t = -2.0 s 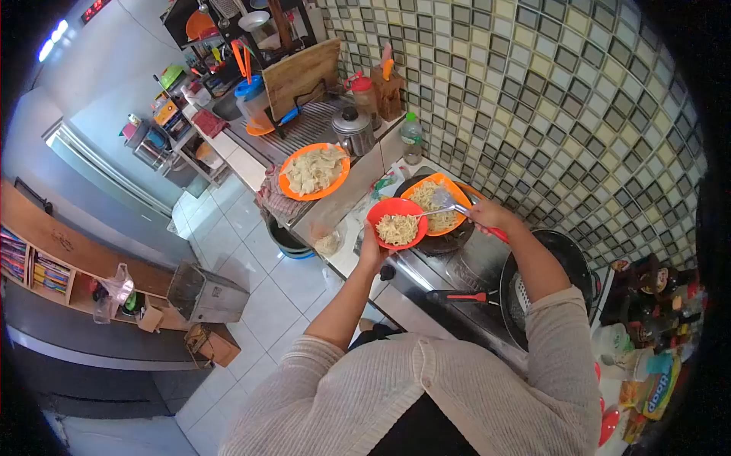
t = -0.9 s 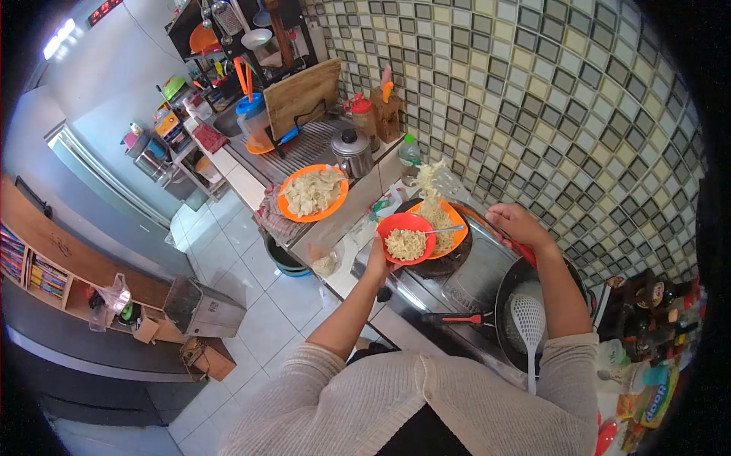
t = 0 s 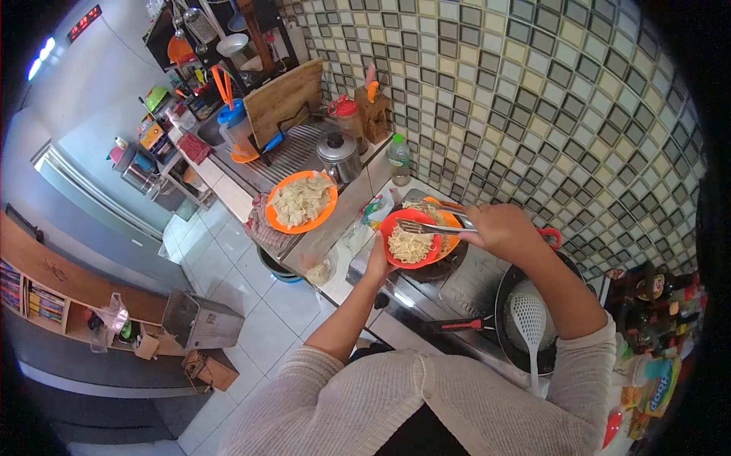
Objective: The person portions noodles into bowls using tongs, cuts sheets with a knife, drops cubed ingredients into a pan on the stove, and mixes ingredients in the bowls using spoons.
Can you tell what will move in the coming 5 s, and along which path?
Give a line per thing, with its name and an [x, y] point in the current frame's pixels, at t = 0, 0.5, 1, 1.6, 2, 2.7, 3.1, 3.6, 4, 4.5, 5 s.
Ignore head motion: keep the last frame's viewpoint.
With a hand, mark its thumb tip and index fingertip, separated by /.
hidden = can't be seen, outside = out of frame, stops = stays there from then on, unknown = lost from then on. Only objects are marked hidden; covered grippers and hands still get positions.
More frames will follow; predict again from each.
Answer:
red bowl of noodles: [411, 239] [412, 244] [389, 255] [332, 299] [299, 317] [326, 309] [352, 289] [382, 264] [405, 256] [402, 256] [396, 260]
metal tongs with red handles: [463, 227] [468, 238] [483, 217] [470, 251] [454, 250] [466, 250] [475, 244] [482, 231] [458, 251] [455, 251] [459, 246]
metal spoon: hidden hidden [428, 240] [368, 284] [333, 305] [363, 293] [391, 275] [422, 253] [443, 248] stops
left hand: [379, 231]/[396, 230] [378, 237]/[397, 235] [354, 252]/[376, 245] [299, 297]/[324, 289] [267, 316]/[289, 309] [291, 310]/[313, 300] unknown
right hand: [462, 237]/[474, 217] [467, 247]/[476, 241] [499, 235]/[500, 229] [470, 271]/[483, 262] [446, 260]/[461, 258] [461, 251]/[470, 262] [473, 243]/[479, 254] [483, 226]/[479, 232] [465, 263]/[470, 247] [465, 267]/[470, 239] [468, 263]/[468, 238]

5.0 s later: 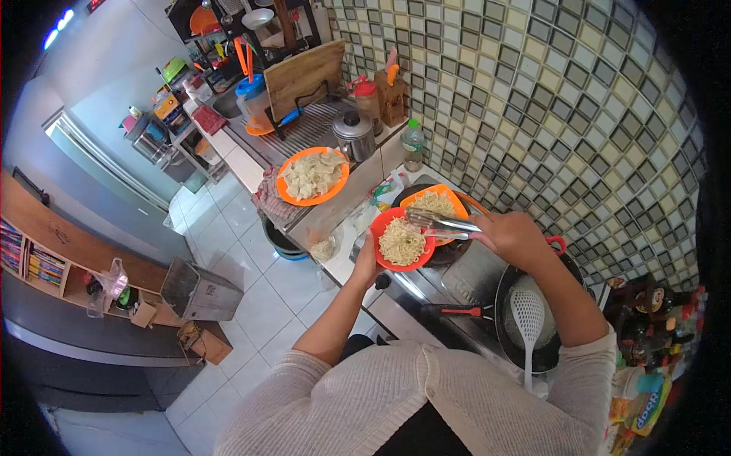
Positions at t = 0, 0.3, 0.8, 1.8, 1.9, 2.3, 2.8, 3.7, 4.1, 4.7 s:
red bowl of noodles: [402, 239] [397, 245] [359, 262] [346, 269] [344, 271] [341, 274] [337, 285] [457, 416] outside [592, 436]
metal tongs with red handles: [466, 229] [454, 213] [443, 213] [436, 215] [436, 214] [439, 214] [455, 219] stops
metal spoon: [444, 235] [438, 240] [396, 250] [381, 253] [381, 254] [377, 257] [376, 271] [494, 444] outside outside
left hand: [368, 228]/[388, 228] [363, 236]/[383, 236] [324, 260]/[344, 254] [310, 272]/[329, 263] [309, 273]/[329, 265] [304, 278]/[325, 267] [303, 289]/[325, 278] [441, 409]/[459, 402] [538, 455]/[538, 452] [583, 439]/[581, 431]
right hand: [474, 244]/[476, 220] [468, 226]/[470, 207] [453, 230]/[457, 213] [452, 234]/[452, 204] [454, 235]/[454, 204] [454, 236]/[456, 200] [545, 293]/[548, 265] outside outside [592, 448]/[589, 442]

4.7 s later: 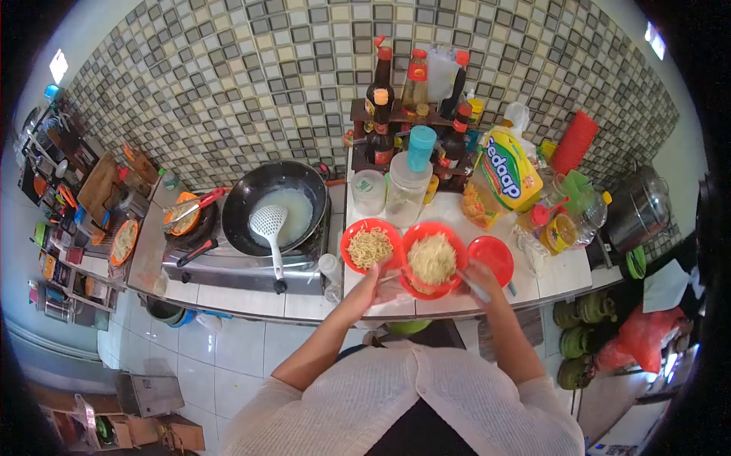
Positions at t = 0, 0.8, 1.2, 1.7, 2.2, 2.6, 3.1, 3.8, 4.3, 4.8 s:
red bowl of noodles: [433, 255] [446, 216] stops
metal spoon: [471, 284] [463, 240] [469, 246] [476, 223] [487, 212] [484, 217] [482, 227] [491, 213] [482, 211] [492, 221]
metal spoon: [392, 276] [425, 257] [439, 257] [434, 265] [422, 268] [447, 241] [447, 206] [456, 209] [451, 204] [461, 204]
left hand: [373, 261]/[392, 260] [368, 245]/[391, 252] [377, 241]/[394, 240] [404, 278]/[393, 270] [393, 287]/[383, 287] [417, 225]/[412, 228] [433, 197]/[428, 200] [436, 198]/[429, 201] [439, 195]/[434, 200] [447, 200]/[441, 204]
right hand: [460, 266]/[454, 265] [464, 229]/[465, 220] [478, 245]/[475, 232] [479, 226]/[473, 224] [495, 214]/[493, 211] [490, 223]/[488, 221] [489, 228]/[486, 232] [503, 224]/[500, 222] [496, 214]/[491, 218] [498, 227]/[496, 222]

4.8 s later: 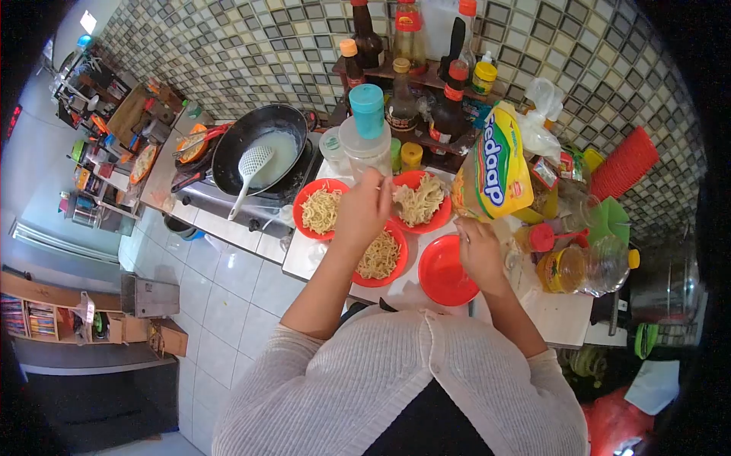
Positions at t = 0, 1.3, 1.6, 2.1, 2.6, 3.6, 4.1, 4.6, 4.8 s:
metal spoon: [456, 223] [446, 217] [446, 223] [448, 198] [452, 211] [448, 214] stops
metal spoon: [395, 192] [406, 199] [402, 182] [395, 199] [395, 189] [400, 190] [401, 195] [400, 185] [402, 175]
left hand: [387, 182]/[378, 184] [395, 172]/[388, 175] [389, 159]/[385, 160] [385, 172]/[377, 174] [387, 162]/[383, 164] [393, 167]/[389, 167] [396, 167]/[386, 171] [391, 162]/[385, 168] [393, 157]/[389, 157]
right hand: [462, 234]/[460, 227] [463, 218]/[454, 225] [479, 212]/[464, 225] [460, 211]/[456, 209] [472, 218]/[461, 222] [461, 214]/[457, 223] [445, 221]/[445, 221] [465, 210]/[454, 220] [462, 209]/[452, 216]

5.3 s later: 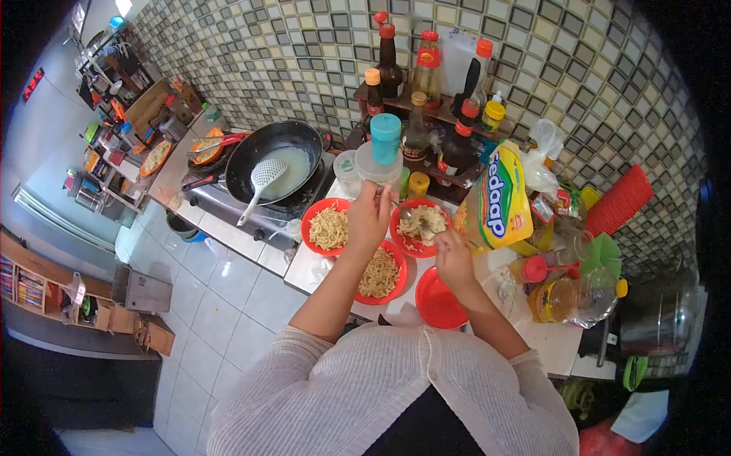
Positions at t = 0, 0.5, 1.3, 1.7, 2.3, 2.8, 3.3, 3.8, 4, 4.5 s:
left hand: [388, 190]/[383, 191] [401, 204]/[397, 206] [278, 254]/[276, 259] [252, 235]/[251, 233] [255, 232]/[251, 233] [261, 231]/[257, 236] [261, 234]/[261, 238] stops
right hand: [436, 242]/[437, 240] [430, 265]/[429, 261] [442, 300]/[433, 280] [324, 281]/[315, 270] [268, 258]/[261, 249] [275, 269]/[270, 261] [267, 274]/[262, 266] [272, 285]/[268, 278] [272, 285]/[267, 278] [264, 277]/[258, 271]

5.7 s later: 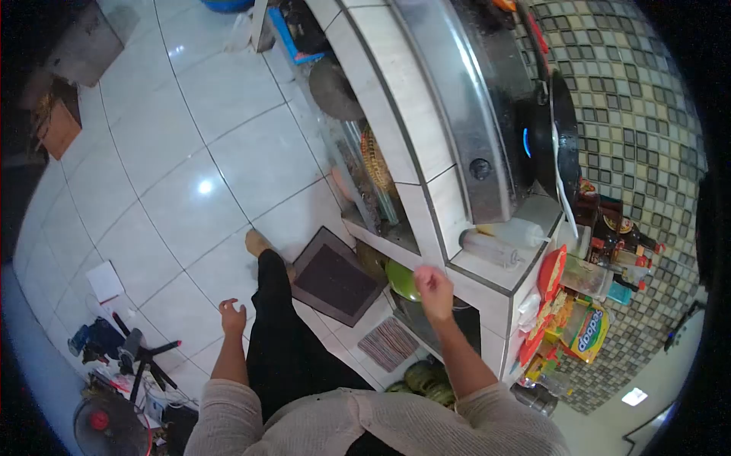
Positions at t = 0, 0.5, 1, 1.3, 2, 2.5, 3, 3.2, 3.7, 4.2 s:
white slotted skimmer: [559, 171] [558, 146] [540, 155] [557, 169] [572, 167] [576, 154] [566, 66] outside [496, 3] [490, 7]
left hand: [243, 306]/[235, 299] [206, 319]/[199, 315] [138, 183]/[137, 179] [171, 17]/[169, 27] outside outside outside outside outside outside
right hand: [419, 276]/[418, 270] [584, 211]/[598, 195] [571, 219]/[578, 198] [581, 222]/[585, 206] [578, 190]/[590, 181] [586, 133]/[591, 140] outside outside outside outside

